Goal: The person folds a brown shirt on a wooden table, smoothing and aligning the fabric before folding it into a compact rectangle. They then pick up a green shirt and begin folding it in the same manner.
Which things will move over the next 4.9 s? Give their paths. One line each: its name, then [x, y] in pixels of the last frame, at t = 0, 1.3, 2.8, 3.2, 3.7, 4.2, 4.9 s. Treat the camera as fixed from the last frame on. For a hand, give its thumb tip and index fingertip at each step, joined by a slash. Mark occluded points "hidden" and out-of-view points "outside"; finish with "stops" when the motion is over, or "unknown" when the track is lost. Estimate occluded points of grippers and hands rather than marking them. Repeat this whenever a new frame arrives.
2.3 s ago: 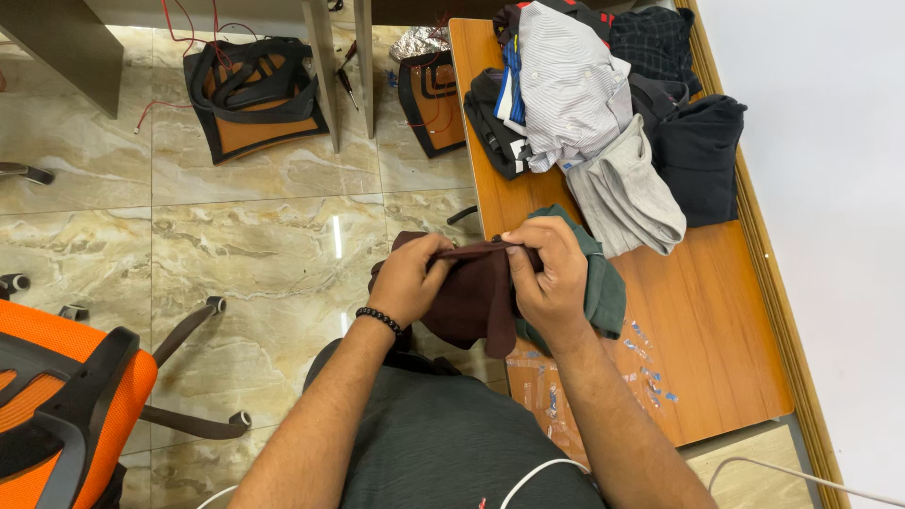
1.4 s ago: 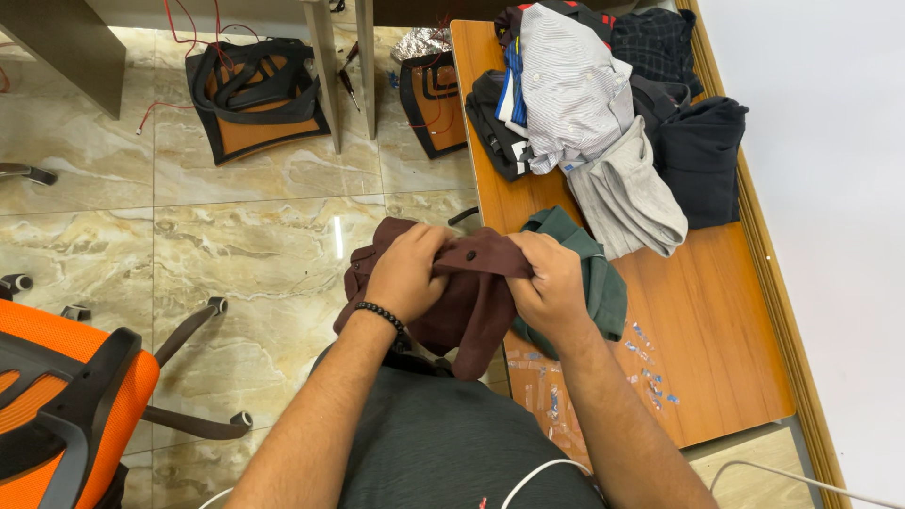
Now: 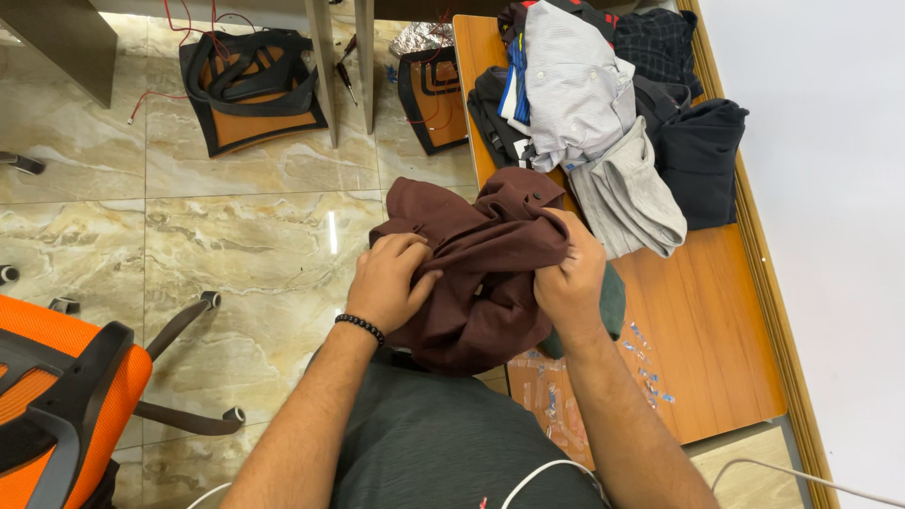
brown button-up shirt: [474, 271] [464, 259] [474, 268] [466, 255] [434, 287] [394, 306] [355, 233]
left hand: [442, 276]/[430, 250] [447, 211]/[445, 207] [418, 231]/[415, 214] [403, 188]/[402, 169] [437, 247]/[437, 227] [372, 268]/[328, 229] [186, 178]/[183, 175]
right hand: [540, 237]/[536, 212] [513, 281]/[473, 262] [547, 219]/[549, 197] [535, 234]/[539, 176] [491, 272]/[493, 219] [474, 289]/[449, 265] [490, 234]/[475, 217]

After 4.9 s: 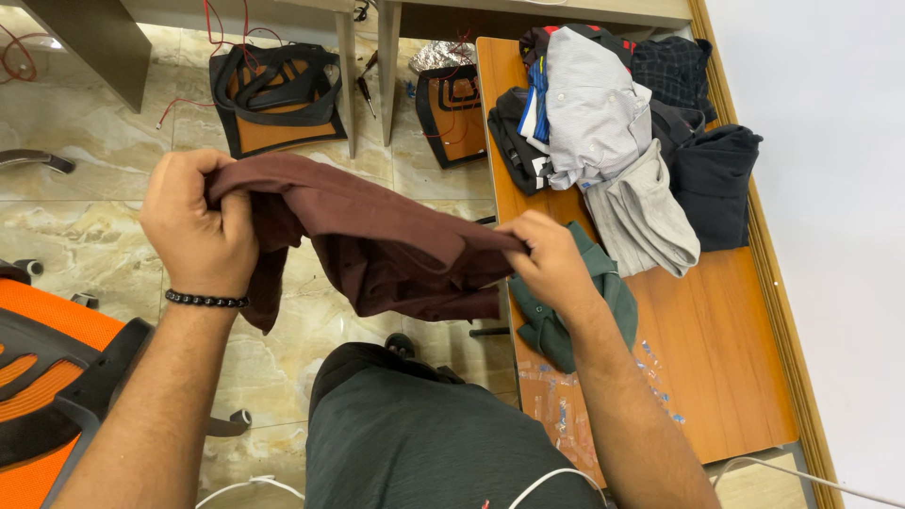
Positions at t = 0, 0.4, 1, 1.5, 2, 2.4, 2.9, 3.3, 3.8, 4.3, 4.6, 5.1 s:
brown button-up shirt: [382, 240] [412, 275] [409, 269] [317, 272] [392, 254] [484, 260] [509, 263] [498, 218] [517, 223] [604, 395] [656, 471] [700, 443]
left hand: [230, 184]/[228, 181] [278, 232]/[253, 224] [296, 212]/[290, 232] [374, 215]/[378, 231] [457, 261]/[452, 272] [379, 283]/[317, 228] [417, 251]/[422, 245] [374, 146]/[364, 145] [429, 98]/[410, 98] [526, 285]/[512, 250] [625, 321]/[619, 303] [730, 331]/[765, 322]
right hand: [510, 246]/[495, 229] [551, 236]/[551, 237] [555, 207]/[562, 189] [424, 314]/[431, 238] [502, 237]/[491, 227] [559, 228]/[547, 229] [657, 201]/[639, 197] [678, 203]/[674, 198] [697, 317]/[685, 307] outside outside outside

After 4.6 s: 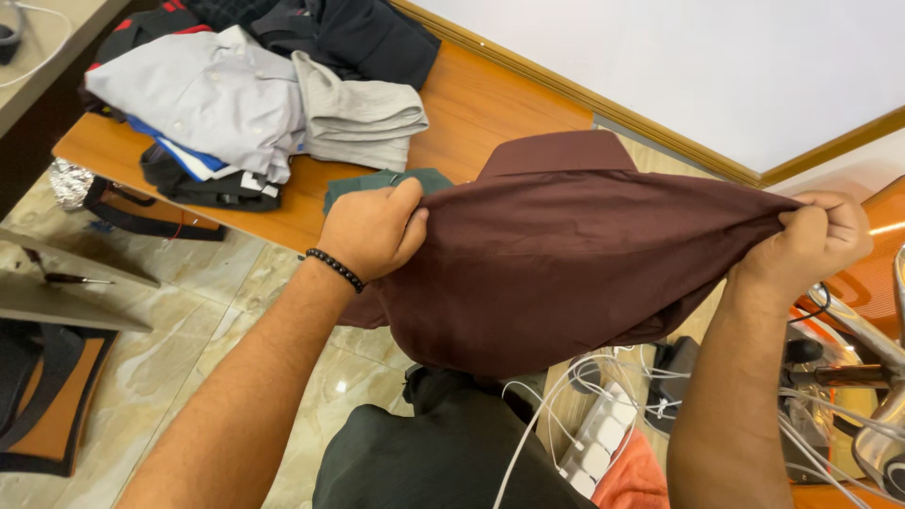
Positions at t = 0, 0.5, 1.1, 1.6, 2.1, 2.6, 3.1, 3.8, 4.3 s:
brown button-up shirt: [552, 254] [557, 194] [496, 200] [501, 187] [481, 171] [498, 181] [562, 130] [549, 201] [529, 176]
left hand: [427, 210]/[409, 204] [491, 108]/[498, 76] [460, 245]/[465, 202] [494, 250]/[493, 221] [500, 168]/[501, 173] [502, 66]/[514, 66] outside [462, 212]/[452, 167] [390, 154]/[385, 130]
right hand: [803, 211]/[799, 212] [710, 163]/[757, 143] [568, 248]/[599, 226] [620, 216]/[627, 200] [513, 242]/[537, 222] [540, 264]/[551, 262] [697, 201]/[705, 183] [589, 267]/[631, 244] [655, 262]/[662, 248]

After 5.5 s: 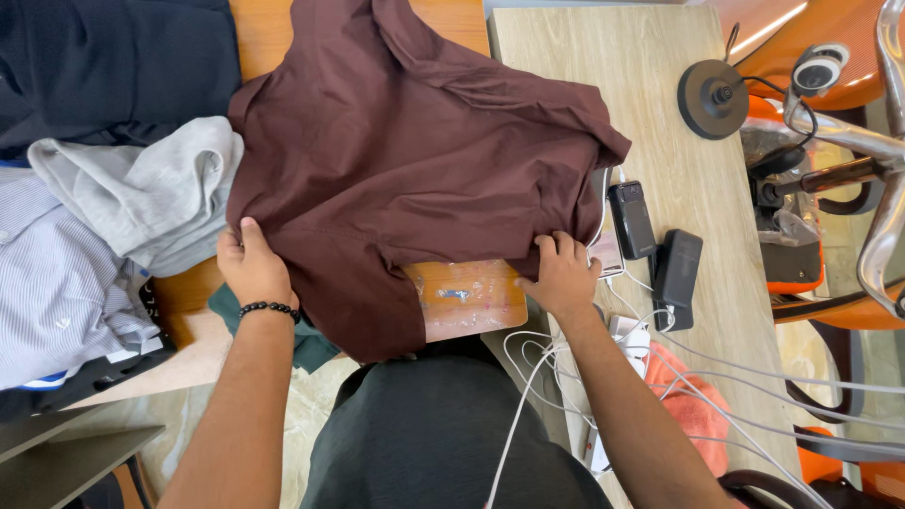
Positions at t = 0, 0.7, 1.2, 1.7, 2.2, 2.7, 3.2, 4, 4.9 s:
brown button-up shirt: [417, 170] [416, 187] [411, 186] [402, 192] [417, 196] [423, 185] [418, 146] [422, 143] [410, 160]
left hand: [244, 217]/[250, 213] [285, 248]/[297, 231] [267, 240]/[274, 219] [176, 224]/[192, 210] [282, 249]/[289, 231] [221, 186]/[258, 182] [307, 150]/[265, 131] [297, 145]/[254, 82] [251, 153]/[253, 176]
right hand: [523, 280]/[541, 245] [511, 291]/[530, 276] [549, 276]/[558, 268] [605, 264]/[606, 263] [662, 261]/[670, 256] [695, 205]/[701, 195] [615, 167]/[628, 151] [651, 195]/[644, 193] [683, 217]/[679, 207]

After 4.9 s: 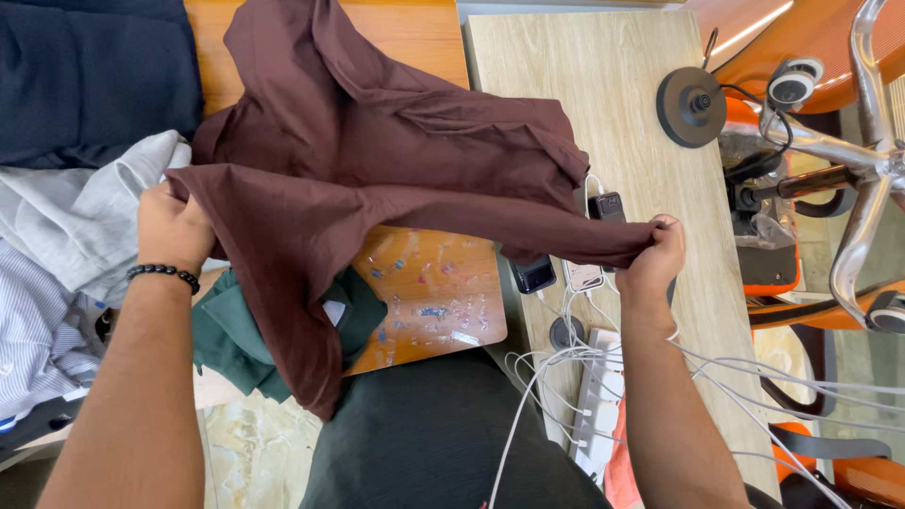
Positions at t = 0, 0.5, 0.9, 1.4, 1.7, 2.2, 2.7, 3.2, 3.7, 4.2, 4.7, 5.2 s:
brown button-up shirt: [382, 177] [383, 170] [380, 162] [379, 157] [379, 164] [367, 171] [364, 185] [378, 177] [394, 175] [394, 167] [393, 168] [388, 158]
left hand: [212, 174]/[216, 197] [172, 139]/[170, 173] [178, 162]/[180, 147] [344, 243]/[321, 184] [304, 242]/[269, 206] [284, 251]/[264, 271] [298, 172]/[283, 179] [255, 167]/[224, 143] [274, 187]/[279, 175] [226, 173]/[232, 157] [242, 207]/[249, 201] [273, 214]/[239, 215]
right hand: [660, 228]/[656, 219] [636, 204]/[652, 187] [578, 208]/[596, 177] [480, 260]/[493, 211] [498, 250]/[516, 209] [403, 324]/[391, 298] [374, 322]/[353, 302] [428, 269]/[418, 246] [478, 221]/[464, 219] [490, 253]/[499, 253] [525, 247]/[537, 244] [525, 228]/[534, 201]

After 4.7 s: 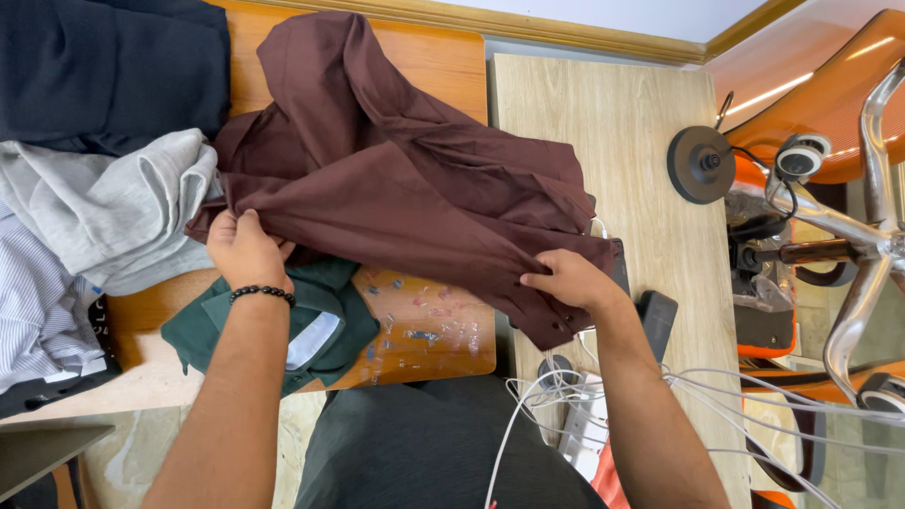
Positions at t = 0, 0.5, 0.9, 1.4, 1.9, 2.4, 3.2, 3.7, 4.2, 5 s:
brown button-up shirt: [403, 191] [399, 181] [408, 180] [412, 170] [416, 169] [414, 154] [397, 191] [402, 198] [403, 197] [414, 171]
left hand: [250, 212]/[258, 206] [280, 222]/[246, 219] [360, 281]/[362, 219] [375, 175]/[367, 140] [366, 115]/[370, 116] outside [223, 222]/[227, 209] [282, 201]/[258, 162] [285, 125]/[253, 116] [264, 87]/[243, 91]
right hand: [523, 283]/[536, 281] [526, 264]/[537, 238] [487, 296]/[482, 245] [538, 215]/[560, 173] [577, 208]/[581, 196] [547, 211]/[558, 204] [584, 256]/[576, 248] [582, 219]/[595, 209] [566, 221]/[576, 230] [618, 200]/[630, 200]

